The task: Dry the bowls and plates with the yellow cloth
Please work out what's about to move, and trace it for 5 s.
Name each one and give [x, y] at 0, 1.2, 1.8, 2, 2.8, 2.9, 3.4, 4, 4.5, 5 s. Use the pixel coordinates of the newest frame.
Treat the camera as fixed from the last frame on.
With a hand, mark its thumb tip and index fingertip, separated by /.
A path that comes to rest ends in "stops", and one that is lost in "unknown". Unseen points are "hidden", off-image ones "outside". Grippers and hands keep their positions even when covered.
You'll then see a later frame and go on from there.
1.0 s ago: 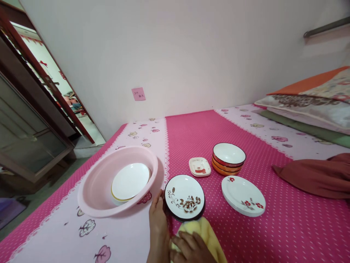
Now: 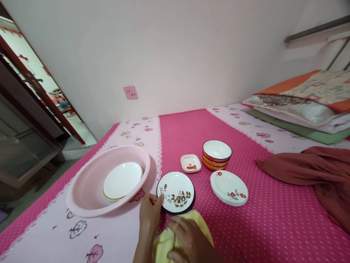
yellow cloth: [183, 237] [185, 243] [185, 243] [185, 243] [186, 240] [186, 239] [186, 240] [195, 206] [183, 226] [191, 211]
black-rimmed plate with brown flowers: [176, 192] [175, 191] [181, 196] [181, 197] [160, 191] [159, 190] [159, 191] [171, 194] [182, 197] [182, 198]
left hand: [163, 192]/[156, 203] [160, 191]/[158, 190] [160, 194]/[162, 191] [153, 190]/[154, 188] [142, 189]/[149, 180] [138, 188]/[146, 180] [135, 190]/[146, 176] [153, 187]/[163, 179] [164, 189]/[179, 186] [164, 188]/[175, 180]
right hand: [168, 250]/[166, 226] [193, 187]/[192, 183] [192, 189]/[193, 191] [192, 188]/[193, 189] unknown

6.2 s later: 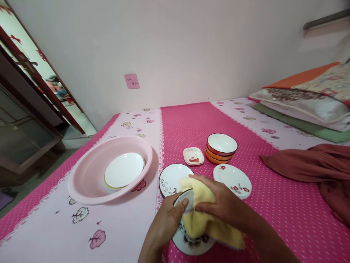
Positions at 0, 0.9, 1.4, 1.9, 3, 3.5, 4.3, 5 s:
yellow cloth: [205, 213] [189, 208] [191, 213] [185, 215] [183, 213] [197, 217] [190, 212] [177, 212]
black-rimmed plate with brown flowers: [192, 222] [175, 195] [175, 200] [170, 198] [171, 196] [178, 212] [176, 204] [165, 194]
left hand: [191, 197]/[198, 193] [162, 180]/[162, 175] [166, 183]/[167, 175] [158, 179]/[156, 172] [155, 179]/[154, 173] [170, 186]/[173, 182] [163, 181]/[164, 175] [143, 180]/[150, 177]
right hand: [194, 206]/[187, 177] [190, 183]/[189, 177] [187, 192]/[184, 182] [185, 194]/[180, 183] [183, 195]/[178, 187] [191, 203]/[185, 204] [190, 199]/[182, 192] [175, 216]/[172, 200]

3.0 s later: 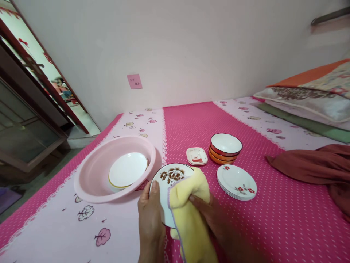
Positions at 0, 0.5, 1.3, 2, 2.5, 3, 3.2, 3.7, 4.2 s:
yellow cloth: [190, 213] [204, 218] [199, 212] [183, 212] [200, 224] [220, 239] [229, 246] stops
black-rimmed plate with brown flowers: [175, 196] [183, 212] [180, 204] [169, 193] [156, 188] [155, 186] [160, 187] [172, 193] [175, 184]
left hand: [159, 178]/[158, 173] [175, 186]/[177, 182] [167, 180]/[168, 175] [148, 179]/[154, 176] [131, 185]/[133, 176] [128, 184]/[130, 177] [135, 183]/[138, 175] [156, 179]/[156, 174] [167, 180]/[165, 172]
right hand: [187, 195]/[182, 187] [195, 203]/[189, 204] [195, 199]/[187, 192] [180, 216]/[176, 200] unknown

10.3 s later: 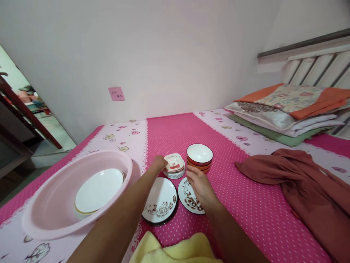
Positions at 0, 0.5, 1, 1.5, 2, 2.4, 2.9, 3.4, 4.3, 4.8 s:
black-rimmed plate with brown flowers: [195, 195] [195, 195] [195, 195] [195, 195] [195, 195] [195, 195] [195, 195] [195, 195] [195, 195] [202, 194]
small square dish with red picture: [170, 160] [170, 160] [183, 155] [197, 150] [198, 152] stops

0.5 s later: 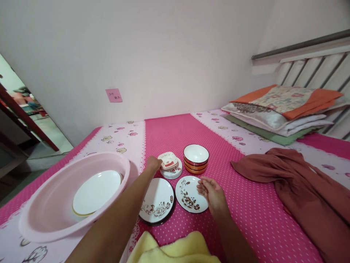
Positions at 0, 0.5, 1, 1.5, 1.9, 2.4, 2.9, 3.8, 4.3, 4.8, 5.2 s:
black-rimmed plate with brown flowers: [192, 194] [192, 194] [192, 194] [192, 194] [192, 194] [192, 194] [192, 194] [192, 194] [199, 194] [204, 193] [203, 195]
small square dish with red picture: [168, 161] [180, 156] [194, 150] [194, 152] stops
right hand: [200, 180]/[203, 179] [205, 179]/[207, 179] [205, 177]/[206, 177] [204, 176]/[204, 176] [206, 175]/[206, 176] [206, 175]/[207, 177] [207, 175]/[208, 176] [205, 178]/[206, 180] [213, 188]/[210, 185] [212, 181]/[210, 176] [174, 196]/[171, 191]

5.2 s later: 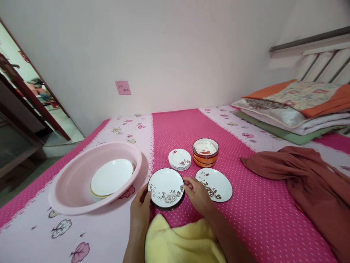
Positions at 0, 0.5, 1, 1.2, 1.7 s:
black-rimmed plate with brown flowers: [166, 188] [167, 189] [166, 187] [162, 192] [155, 187]
right hand: [184, 185]/[181, 180] [182, 186]/[182, 184] [182, 184]/[183, 179] [179, 182]/[179, 176] [177, 192]/[177, 194]

